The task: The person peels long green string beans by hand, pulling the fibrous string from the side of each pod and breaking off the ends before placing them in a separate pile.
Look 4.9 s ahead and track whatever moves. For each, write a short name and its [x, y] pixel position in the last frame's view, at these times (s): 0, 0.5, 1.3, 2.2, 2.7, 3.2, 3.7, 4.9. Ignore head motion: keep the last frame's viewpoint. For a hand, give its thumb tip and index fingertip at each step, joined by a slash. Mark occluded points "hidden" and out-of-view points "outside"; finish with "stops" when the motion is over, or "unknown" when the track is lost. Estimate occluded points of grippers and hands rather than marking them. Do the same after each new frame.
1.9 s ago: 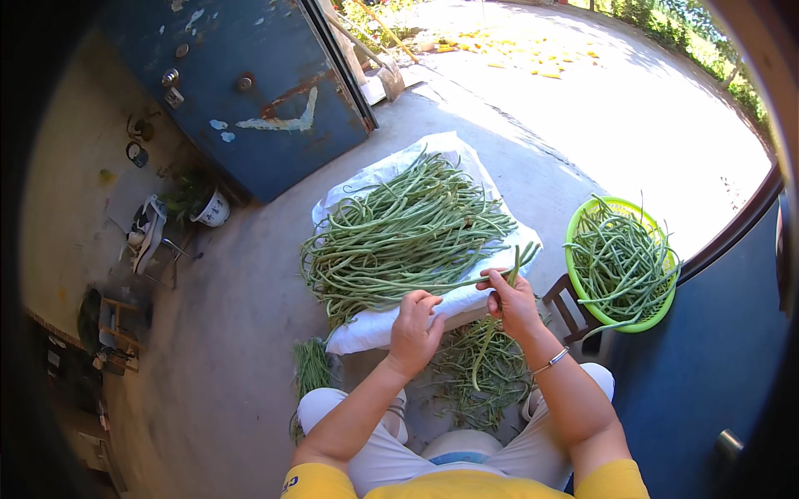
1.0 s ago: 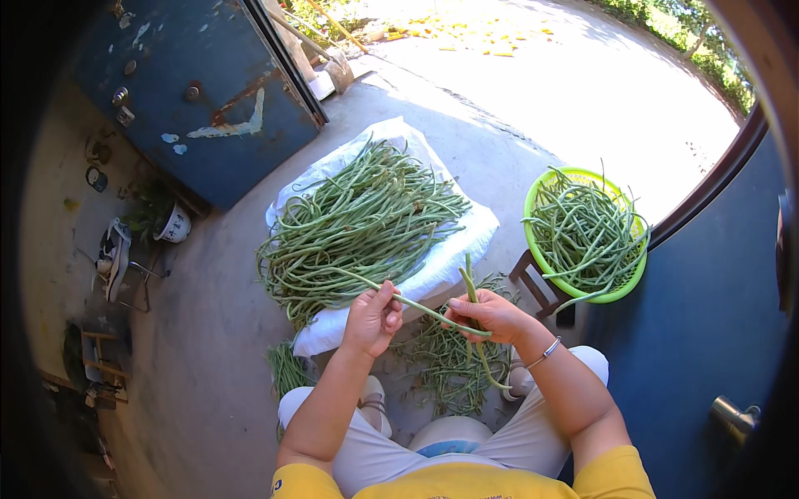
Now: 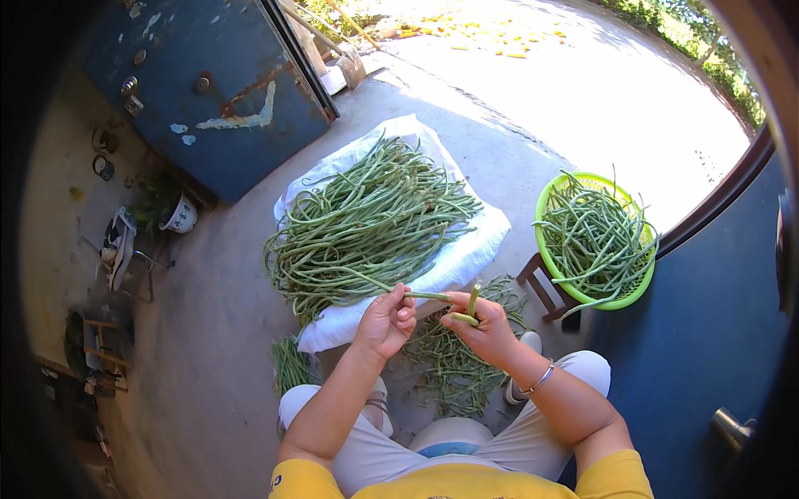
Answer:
bunch of long green beans: [471, 312] [485, 303] [515, 281] [538, 268] [538, 272] [519, 281] [471, 298] [480, 314]
long green bean: [412, 294] [431, 289] [423, 281] [464, 281] hidden hidden hidden hidden
long green bean: hidden hidden hidden hidden hidden hidden [394, 287] [433, 317]
left hand: [397, 285]/[406, 290] [404, 284]/[414, 282] [344, 280]/[354, 285] [346, 288]/[346, 298] [338, 265]/[343, 269] [346, 257]/[354, 262] [354, 283]/[362, 295] [389, 281]/[395, 289]
right hand: [446, 322]/[443, 307] [480, 276]/[468, 274] [506, 255]/[501, 264] [552, 236]/[539, 241] [555, 239]/[541, 242] [517, 249]/[504, 257] [446, 311]/[443, 307] [459, 321]/[452, 342]

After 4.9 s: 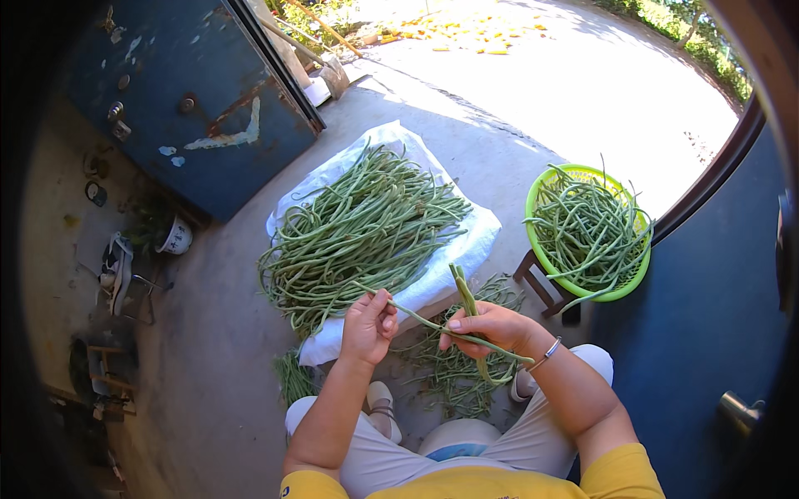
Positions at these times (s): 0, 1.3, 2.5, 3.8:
bunch of long green beans: [473, 317] [472, 297] [457, 315] [506, 291]
long green bean: [427, 323] [356, 289] [365, 312] [388, 298]
left hand: [381, 291]/[388, 298] [388, 307]/[393, 307] [376, 295]/[379, 301] [380, 298]/[382, 291]
right hand: [453, 326]/[447, 347] [461, 272]/[449, 280] [431, 321]/[432, 333] [487, 275]/[475, 282]

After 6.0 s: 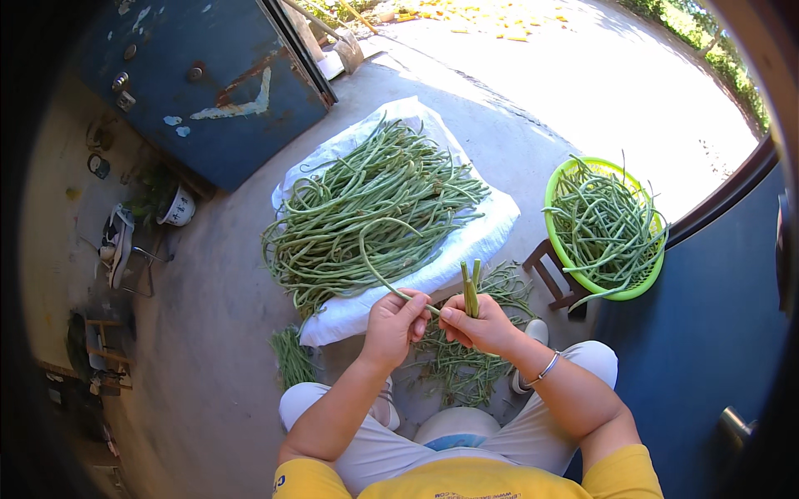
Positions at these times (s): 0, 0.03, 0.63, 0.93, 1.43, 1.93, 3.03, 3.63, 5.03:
bunch of long green beans: [472, 306] [474, 304] [472, 300] [485, 287] [505, 277] [519, 265] [512, 265] [485, 278] [494, 266]
long green bean: [370, 266] [368, 267] [404, 290] [398, 281] [425, 265] [459, 293] hidden hidden hidden
long green bean: hidden hidden hidden hidden hidden hidden hidden [357, 272] [416, 303]
left hand: [414, 293]/[419, 297] [405, 289]/[411, 294] [402, 288]/[410, 285] [372, 277]/[380, 274] [368, 280]/[372, 272] [412, 319]/[413, 323] [317, 286]/[314, 290] [334, 271]/[339, 274] [359, 327]/[366, 321]
right hand: [445, 311]/[445, 326] [445, 310]/[445, 326] [452, 285]/[441, 283] [468, 267]/[457, 264] [493, 252]/[483, 245] [520, 236]/[510, 244] [519, 231]/[506, 246] [470, 256]/[459, 265] [488, 235]/[475, 232]

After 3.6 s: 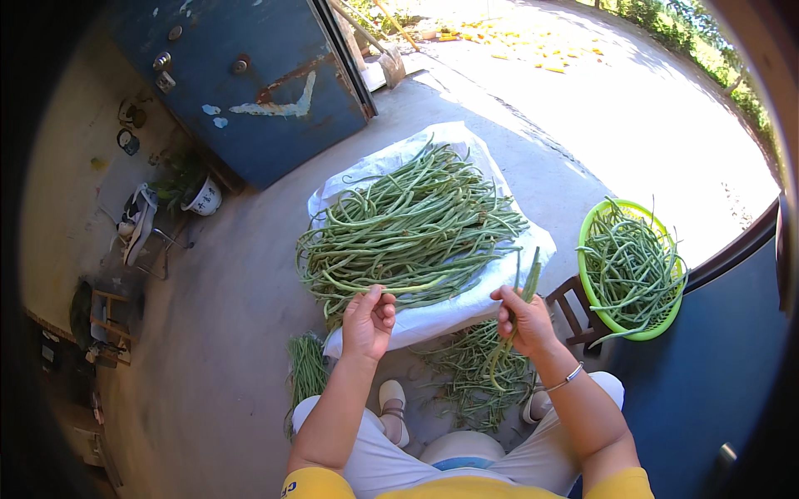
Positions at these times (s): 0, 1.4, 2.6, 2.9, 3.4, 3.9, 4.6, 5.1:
bunch of long green beans: [519, 309] [529, 298] [573, 289] [536, 298] [495, 320] [494, 325] [515, 321] [525, 312]
long green bean: [397, 291] [454, 327] [438, 278] [457, 367] [467, 316] [457, 327] hidden hidden
left hand: [375, 287]/[379, 290] [396, 345]/[403, 340] [320, 283]/[320, 280] [361, 300]/[347, 278] [438, 308]/[438, 290] [429, 318]/[436, 312] [379, 307]/[379, 302] [389, 312]/[390, 307]
right hand: [508, 287]/[496, 295] [527, 268]/[514, 264] [593, 251]/[585, 250] [526, 280]/[514, 288] [471, 328]/[474, 336] [471, 337]/[474, 337] [506, 297]/[497, 309] [517, 287]/[509, 302]

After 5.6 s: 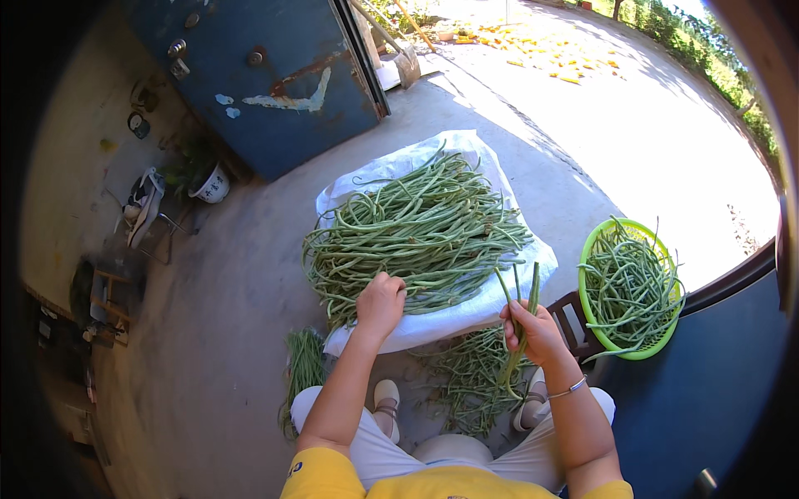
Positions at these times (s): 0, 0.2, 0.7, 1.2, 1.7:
bunch of long green beans: [523, 327] [522, 325] [509, 331] [506, 332] [524, 324]
long green bean: hidden [435, 261] [490, 330] [502, 363] [498, 350]
left hand: [401, 291]/[399, 286] [404, 274]/[403, 267] [468, 366]/[470, 356] [453, 405]/[455, 397] [444, 374]/[446, 367]
right hand: [515, 302]/[507, 316] [512, 301]/[504, 316] [503, 304]/[492, 308] [495, 311]/[480, 316] [531, 292]/[512, 295]

